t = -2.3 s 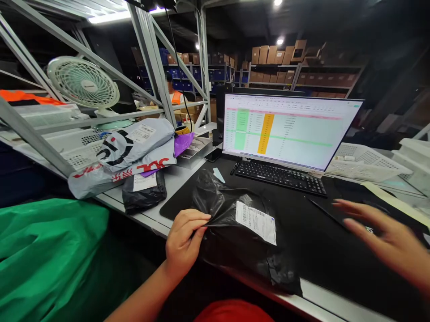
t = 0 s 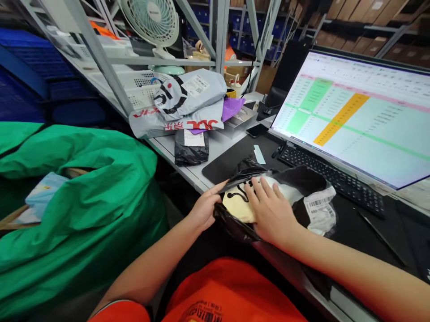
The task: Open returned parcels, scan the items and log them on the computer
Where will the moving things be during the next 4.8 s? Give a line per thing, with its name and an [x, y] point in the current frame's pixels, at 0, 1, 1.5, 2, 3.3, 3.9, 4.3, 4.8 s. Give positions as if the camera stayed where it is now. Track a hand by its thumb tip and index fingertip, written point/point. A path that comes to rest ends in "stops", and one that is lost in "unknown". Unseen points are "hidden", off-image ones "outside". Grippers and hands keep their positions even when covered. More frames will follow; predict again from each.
black plastic mailer bag: [282, 199] [277, 191] [258, 155] [249, 184] [245, 181] stops
white and yellow product pouch: [245, 201] [338, 162] [276, 175] outside [310, 223] [274, 198] [259, 188] [259, 189]
white and yellow product pouch: hidden hidden hidden hidden [405, 186] [310, 244] [317, 234] [317, 234]
left hand: [225, 203]/[233, 180] [240, 169]/[250, 157] [233, 141]/[243, 129] [212, 170]/[214, 170] [266, 207]/[263, 176] [262, 203]/[242, 180] [249, 193]/[224, 173] [248, 196]/[224, 183]
right hand: [257, 215]/[246, 186] [371, 152]/[368, 148] [307, 190]/[295, 180] outside outside [353, 244]/[330, 236] [426, 242]/outside [428, 242]/[429, 239]

